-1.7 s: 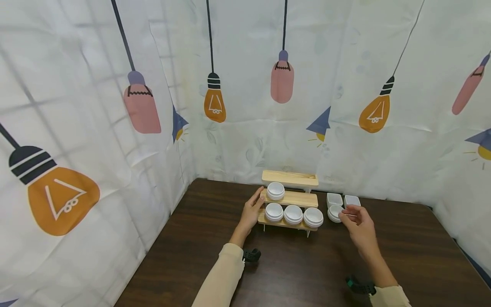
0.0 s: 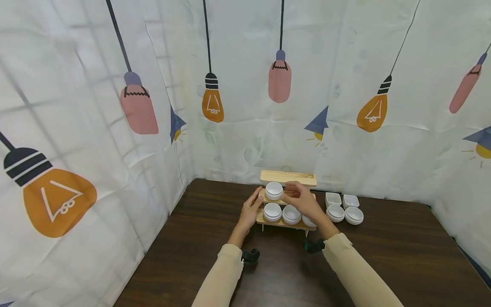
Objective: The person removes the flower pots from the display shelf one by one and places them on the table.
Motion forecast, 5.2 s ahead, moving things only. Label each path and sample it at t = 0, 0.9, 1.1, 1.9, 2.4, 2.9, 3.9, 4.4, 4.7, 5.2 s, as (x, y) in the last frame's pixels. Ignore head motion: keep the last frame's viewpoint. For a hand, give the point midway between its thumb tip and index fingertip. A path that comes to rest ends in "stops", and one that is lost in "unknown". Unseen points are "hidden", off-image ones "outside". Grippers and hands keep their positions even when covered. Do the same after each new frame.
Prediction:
small round white flower pot: (273, 191) (274, 190) (273, 190) (274, 191) (278, 190) (284, 190) (301, 193) (313, 196) (319, 199) (328, 203)
right hand: (276, 190) (269, 191) (268, 190) (269, 191) (271, 189) (278, 189) (295, 192) (308, 196) (315, 198) (324, 203)

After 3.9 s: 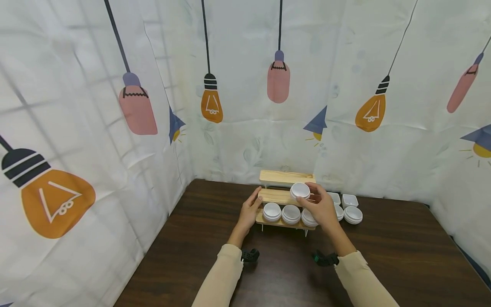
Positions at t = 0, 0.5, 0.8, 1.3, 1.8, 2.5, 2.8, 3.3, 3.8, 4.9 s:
small round white flower pot: (300, 193) (312, 196) (318, 199) (328, 203) (333, 210) (337, 220) (337, 224) (337, 227) stops
right hand: (295, 192) (307, 196) (314, 198) (323, 203) (330, 210) (334, 220) (333, 223) (333, 228) stops

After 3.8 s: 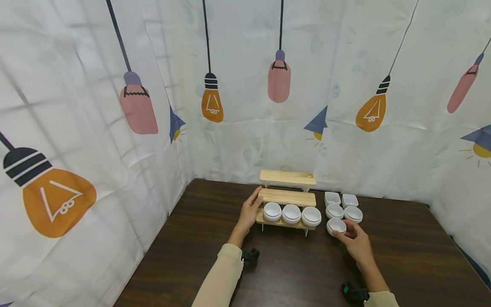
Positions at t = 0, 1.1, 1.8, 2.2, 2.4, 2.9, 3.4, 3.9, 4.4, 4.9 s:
right hand: (332, 228) (332, 229) (338, 224) (332, 215) (323, 213) (308, 214) stops

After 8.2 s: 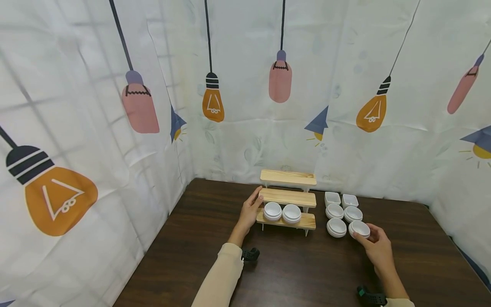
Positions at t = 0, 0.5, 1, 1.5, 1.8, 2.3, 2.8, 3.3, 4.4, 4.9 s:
right hand: (356, 231) (354, 232) (353, 231) (353, 231) (354, 231) (354, 230) (357, 221) (325, 217) (288, 215) (286, 214)

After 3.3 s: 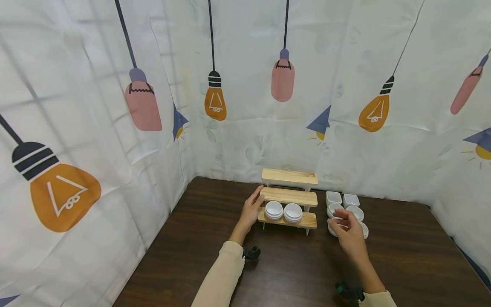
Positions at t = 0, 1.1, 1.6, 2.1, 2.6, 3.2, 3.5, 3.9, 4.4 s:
small round white flower pot: (293, 213) (293, 213) (292, 213) (292, 213) (293, 213) (295, 214) (297, 214) (301, 217) (312, 221)
right hand: (326, 216) (289, 214) (287, 213) (287, 214) (287, 215) (289, 214) (291, 215) (296, 218) (306, 223)

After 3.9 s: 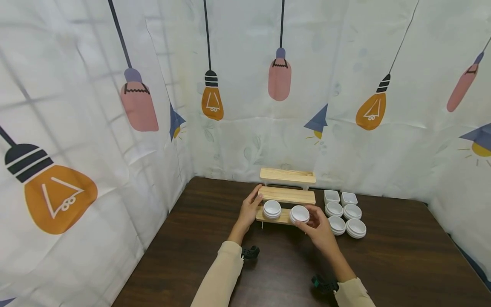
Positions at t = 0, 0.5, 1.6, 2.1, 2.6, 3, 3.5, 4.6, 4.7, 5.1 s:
small round white flower pot: (299, 216) (310, 220) (327, 228) (333, 233) (336, 238) (337, 242) stops
right hand: (293, 217) (304, 222) (322, 229) (329, 234) (332, 239) (333, 243) (333, 244) (333, 244) (333, 244) (336, 241)

